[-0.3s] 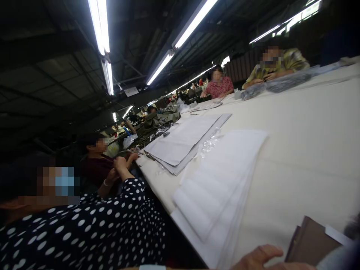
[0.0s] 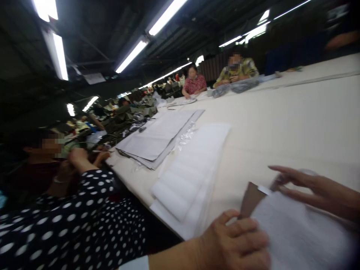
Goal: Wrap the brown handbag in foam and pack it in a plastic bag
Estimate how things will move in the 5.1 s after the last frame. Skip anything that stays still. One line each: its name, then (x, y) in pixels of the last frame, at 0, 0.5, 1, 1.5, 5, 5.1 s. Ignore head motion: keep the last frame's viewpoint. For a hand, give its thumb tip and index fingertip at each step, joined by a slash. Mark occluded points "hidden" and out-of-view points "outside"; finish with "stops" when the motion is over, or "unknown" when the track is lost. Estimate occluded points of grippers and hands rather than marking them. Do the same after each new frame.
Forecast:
brown handbag in white foam wrap: (292, 232) outside outside outside (307, 245) (309, 249)
left hand: outside/(266, 262) (256, 263)/(254, 237) (259, 257)/(254, 253) (250, 241)/(252, 240) outside outside
right hand: (286, 182)/(274, 165) outside/(259, 238) outside/(269, 268) outside unknown

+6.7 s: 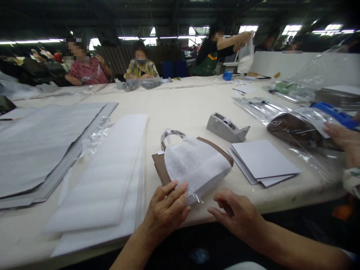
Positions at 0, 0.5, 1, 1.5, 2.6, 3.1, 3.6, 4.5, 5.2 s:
brown handbag in white foam wrap: (192, 167) (194, 167) (195, 167) (197, 166) hidden hidden (194, 166) (186, 163) (191, 167)
piece of clear tape: hidden hidden hidden hidden (240, 124) (241, 129) (243, 137) (188, 193) hidden
left hand: (186, 205)/(188, 199) (186, 207)/(188, 198) (180, 209)/(195, 204) (179, 211)/(187, 206) unknown
right hand: (213, 209)/(214, 204) (209, 210)/(200, 207) (210, 219)/(202, 217) (198, 202)/(188, 197) (241, 119)/(243, 120) unknown

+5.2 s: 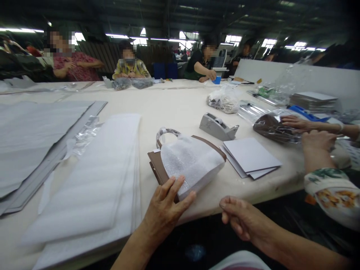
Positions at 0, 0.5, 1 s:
left hand: (179, 200)/(194, 195) (179, 196)/(194, 191) (187, 183)/(187, 170)
right hand: (220, 203)/(223, 209) (192, 190)/(180, 181) (200, 149)/(188, 142)

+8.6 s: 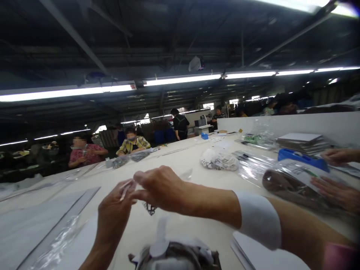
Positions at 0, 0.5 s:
clear plastic bag with black logo: (155, 204) (134, 227)
left hand: (139, 185)/(133, 178) (111, 192)/(118, 196)
right hand: (131, 198)/(135, 182) (160, 192)/(160, 192)

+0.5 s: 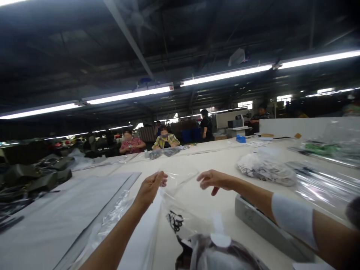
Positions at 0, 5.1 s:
brown handbag in white foam wrap: (219, 256) outside
clear plastic bag with black logo: (183, 210) (191, 263)
left hand: (166, 175)/(168, 180) outside
right hand: (202, 186)/(201, 187) outside

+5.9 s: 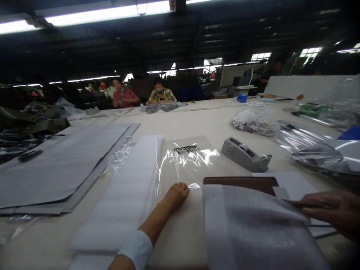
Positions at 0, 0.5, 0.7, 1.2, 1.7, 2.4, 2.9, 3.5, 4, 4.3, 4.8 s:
brown handbag in white foam wrap: (231, 223) (235, 221) (236, 221) (230, 233) (234, 221) (238, 206) (226, 213) (222, 217) (220, 221) (226, 230) (224, 233)
clear plastic bag with black logo: (188, 164) (186, 160) (185, 159) (188, 169) (184, 168) (169, 185) (152, 191) (153, 197) (152, 210) (155, 209) (146, 224)
left hand: (189, 195)/(187, 193) (181, 166)/(179, 169) (182, 167)/(183, 170) (183, 199)/(187, 201) (183, 188)/(188, 189) (193, 195)/(197, 190) (217, 179)/(203, 168) (210, 162)/(203, 171) (204, 156)/(201, 160) (197, 156)/(194, 157) (184, 164)/(185, 159)

